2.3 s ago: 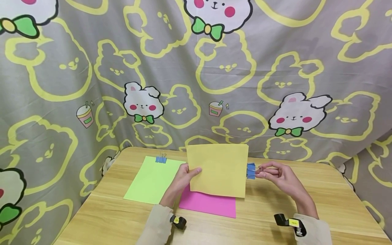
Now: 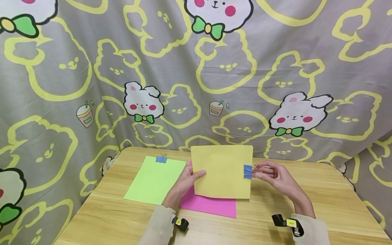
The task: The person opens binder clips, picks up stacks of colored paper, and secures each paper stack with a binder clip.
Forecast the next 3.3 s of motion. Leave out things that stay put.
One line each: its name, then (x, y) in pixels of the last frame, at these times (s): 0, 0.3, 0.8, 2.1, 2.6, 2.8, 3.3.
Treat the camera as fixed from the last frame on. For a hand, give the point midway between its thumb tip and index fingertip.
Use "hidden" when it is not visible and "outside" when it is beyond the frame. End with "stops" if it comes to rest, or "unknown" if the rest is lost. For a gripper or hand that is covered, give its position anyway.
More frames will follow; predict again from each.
yellow paper stack: (222, 171) (223, 172) (229, 174) (259, 201) (267, 204) (268, 203) (274, 202)
blue binder clip: (249, 171) (249, 172) (256, 169) (271, 177) (272, 180) (271, 178) (271, 176)
left hand: (207, 170) (207, 170) (209, 174) (233, 200) (240, 207) (243, 208) (249, 208)
right hand: (258, 171) (258, 171) (265, 165) (275, 170) (278, 171) (281, 168) (285, 165)

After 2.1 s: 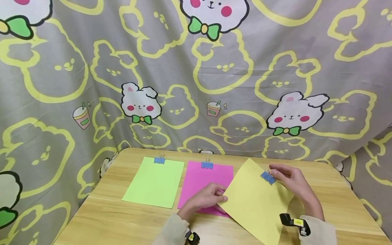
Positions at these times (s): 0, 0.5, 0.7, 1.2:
yellow paper stack: (257, 201) (265, 204) (266, 203) (272, 201)
left hand: (231, 200) (238, 207) (241, 208) (247, 207)
right hand: (273, 169) (275, 171) (279, 168) (283, 164)

